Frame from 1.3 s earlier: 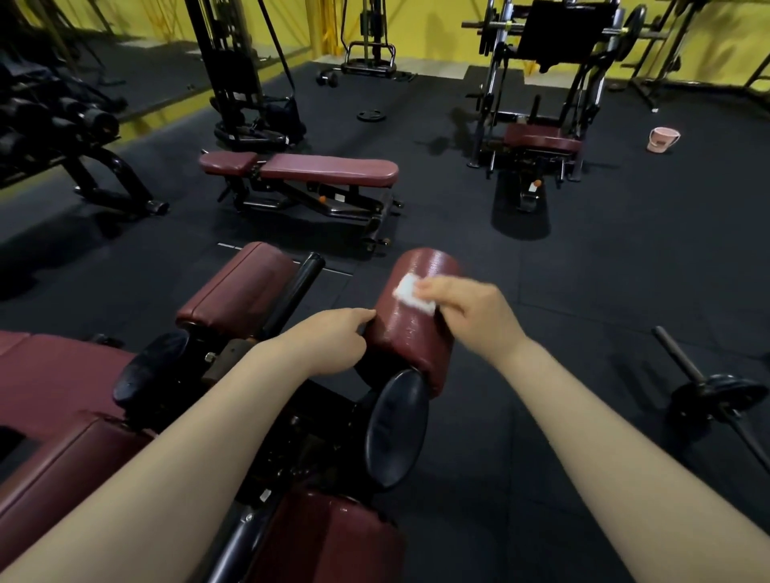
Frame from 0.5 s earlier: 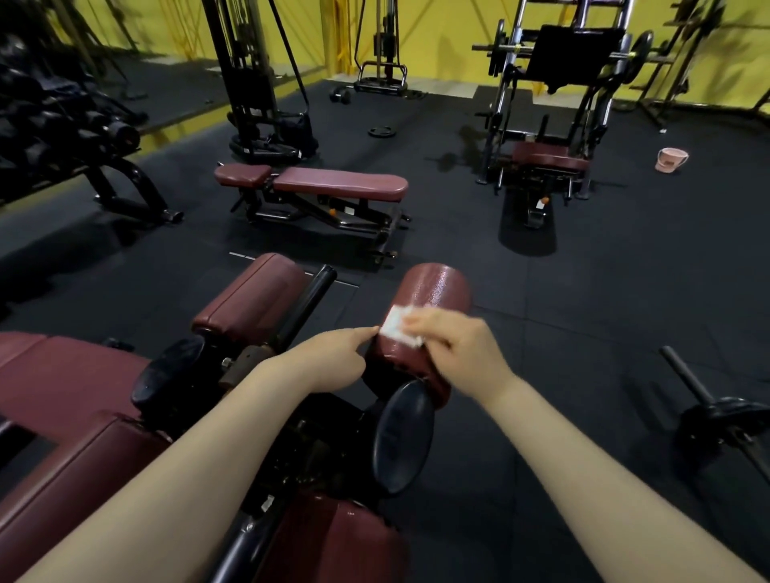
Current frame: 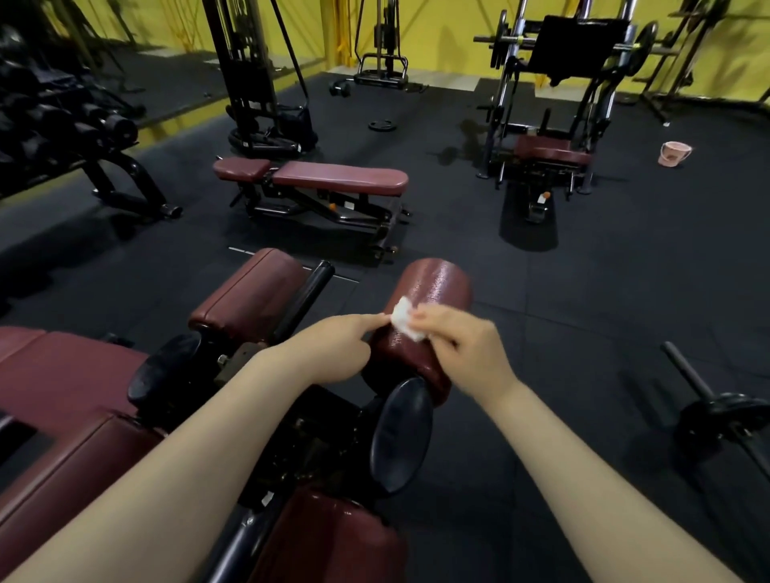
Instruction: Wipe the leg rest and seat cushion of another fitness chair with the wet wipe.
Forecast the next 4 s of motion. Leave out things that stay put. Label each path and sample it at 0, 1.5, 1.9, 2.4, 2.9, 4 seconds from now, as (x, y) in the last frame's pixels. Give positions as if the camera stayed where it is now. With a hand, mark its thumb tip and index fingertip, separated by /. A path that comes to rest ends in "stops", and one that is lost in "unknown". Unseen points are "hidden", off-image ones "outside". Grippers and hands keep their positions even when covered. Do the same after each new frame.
white wet wipe: (407, 319) (434, 372) (369, 446) outside outside (118, 470)
left hand: (355, 344)/(390, 310) (345, 368)/(373, 323) (319, 451)/(338, 411) outside outside (1, 462)/(16, 464)
right hand: (435, 329)/(412, 321) (471, 381)/(438, 372) (392, 429)/(370, 426) outside outside (128, 486)/(133, 443)

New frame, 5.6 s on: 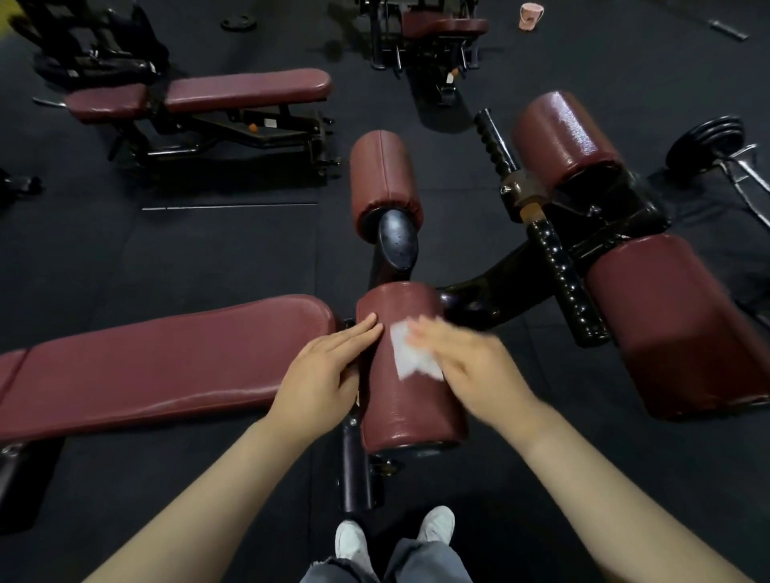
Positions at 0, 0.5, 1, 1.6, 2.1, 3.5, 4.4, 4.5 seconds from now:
white wet wipe: (413, 350) (403, 306) (392, 293) (411, 294) (399, 293) (412, 397) (422, 381) (430, 410)
left hand: (341, 370)/(377, 323) (348, 362)/(381, 306) (332, 393)/(359, 336) (336, 399)/(364, 333) (342, 373)/(378, 315) (321, 387)/(352, 324) (324, 391)/(354, 328) (335, 400)/(375, 332)
right hand: (440, 348)/(410, 326) (432, 310)/(403, 292) (420, 289)/(392, 283) (441, 294)/(415, 280) (428, 293)/(398, 281) (444, 376)/(404, 370) (454, 395)/(417, 376) (463, 428)/(426, 418)

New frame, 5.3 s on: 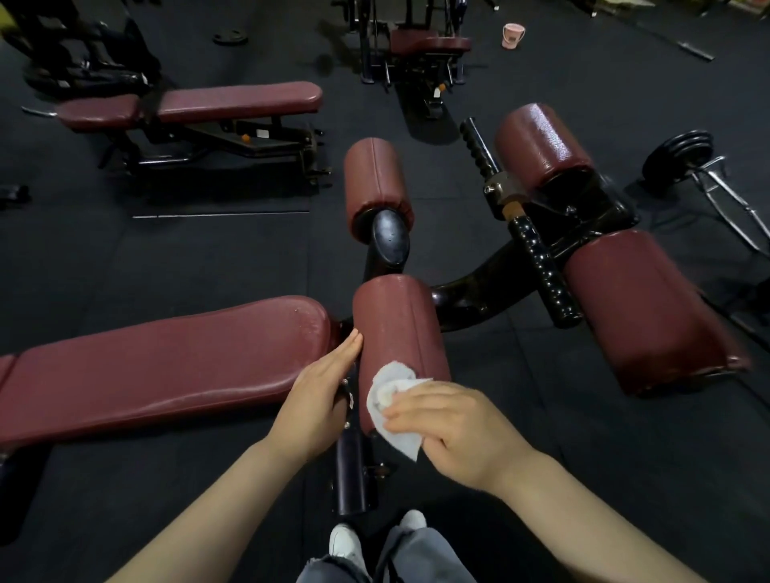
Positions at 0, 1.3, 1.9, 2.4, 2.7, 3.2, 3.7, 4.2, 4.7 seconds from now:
white wet wipe: (396, 406) (210, 305) (274, 235) (379, 160) (378, 125) (392, 207) (376, 144) (368, 142) (368, 156)
left hand: (326, 402)/(357, 331) (196, 309)/(213, 302) (263, 223)/(285, 228) (318, 182)/(329, 177) (329, 179)/(339, 171) (352, 163)/(373, 157) (349, 161)/(376, 161) (330, 186)/(355, 167) (330, 178)/(356, 156)
right hand: (424, 420)/(387, 423) (239, 313)/(209, 299) (277, 225)/(296, 216) (380, 151)/(388, 139) (383, 130)/(376, 123) (400, 223)/(387, 202) (389, 156)/(374, 145) (380, 145)/(366, 139) (378, 156)/(366, 150)

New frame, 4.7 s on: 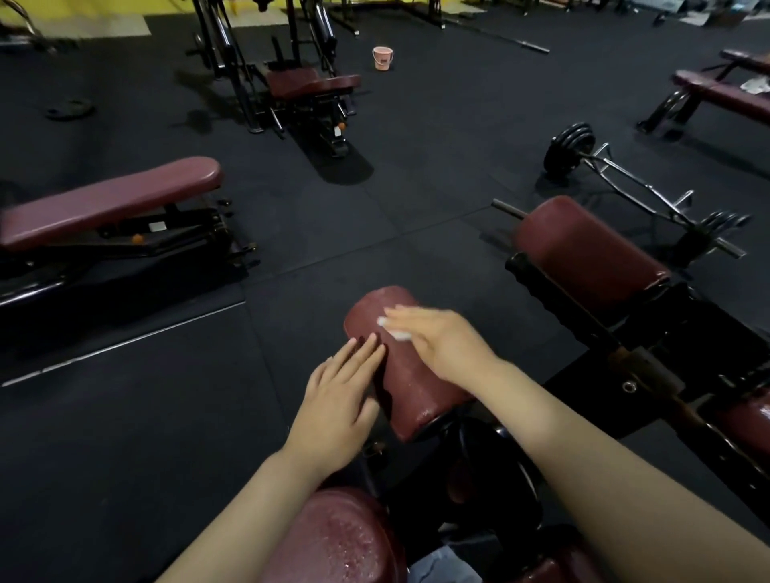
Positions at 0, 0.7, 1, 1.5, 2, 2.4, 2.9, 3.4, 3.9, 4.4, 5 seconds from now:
white wet wipe: (393, 328) (416, 315) (413, 319) (378, 292) (389, 291) (455, 390) (415, 331) (389, 287) (379, 289) (416, 356) (456, 398)
left hand: (367, 396)/(383, 340) (380, 396)/(393, 335) (369, 404)/(381, 342) (359, 427)/(369, 356) (365, 411)/(382, 342) (360, 414)/(370, 343) (357, 430)/(371, 352) (367, 392)/(387, 326) (357, 432)/(363, 361) (364, 419)/(383, 339) (370, 398)/(394, 332)
right hand: (410, 328)/(385, 318) (415, 314)/(418, 318) (416, 327)/(415, 338) (382, 283)/(381, 297) (393, 279)/(391, 287) (463, 386)/(461, 402) (418, 320)/(420, 335) (391, 279)/(389, 287) (382, 283)/(386, 282) (412, 364)/(416, 363) (464, 395)/(459, 404)

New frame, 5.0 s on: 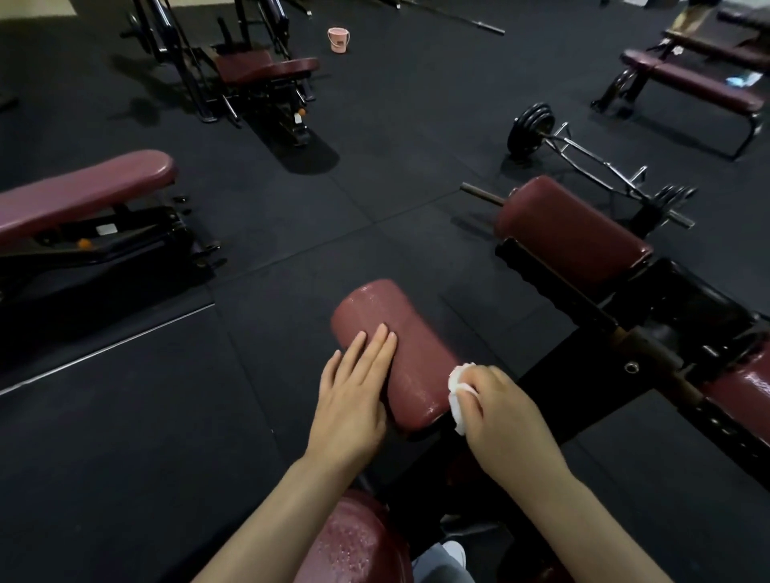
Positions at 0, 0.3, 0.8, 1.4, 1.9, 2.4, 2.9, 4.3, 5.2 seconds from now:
white wet wipe: (460, 394) (356, 288) (397, 345) (423, 384) (479, 566) outside outside outside outside
left hand: (368, 403)/(388, 330) (350, 439)/(364, 355) (353, 427)/(371, 342) (353, 448)/(366, 372) (419, 541)/(430, 492) outside outside outside outside
right hand: (468, 391)/(462, 400) (357, 286)/(360, 278) (394, 335)/(399, 333) (434, 402)/(419, 395) (473, 528)/(468, 537) outside outside outside (360, 582)/(360, 564)

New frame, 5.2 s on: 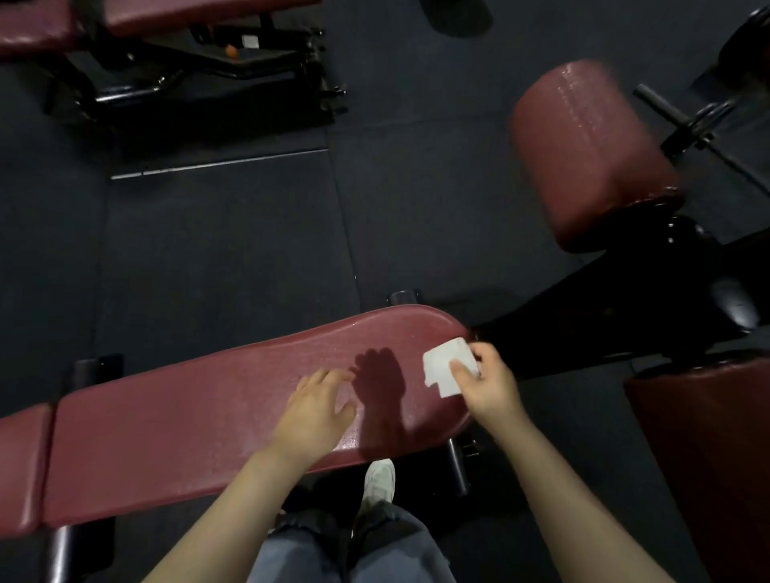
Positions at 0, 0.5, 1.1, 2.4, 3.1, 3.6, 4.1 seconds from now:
white wet wipe: (449, 365) (425, 310) (216, 362) (441, 341) (362, 346) (221, 426) (451, 358)
left hand: (353, 400)/(353, 375) (302, 410)/(307, 385) (201, 437)/(206, 410) (222, 445)/(222, 405) (205, 478)/(209, 440) (215, 500)/(213, 459) (249, 506)/(243, 463)
right hand: (455, 365)/(457, 353) (434, 321)/(432, 306) (226, 381)/(219, 376) (446, 373)/(439, 344) (366, 376)/(366, 359) (245, 445)/(232, 442) (443, 388)/(447, 356)

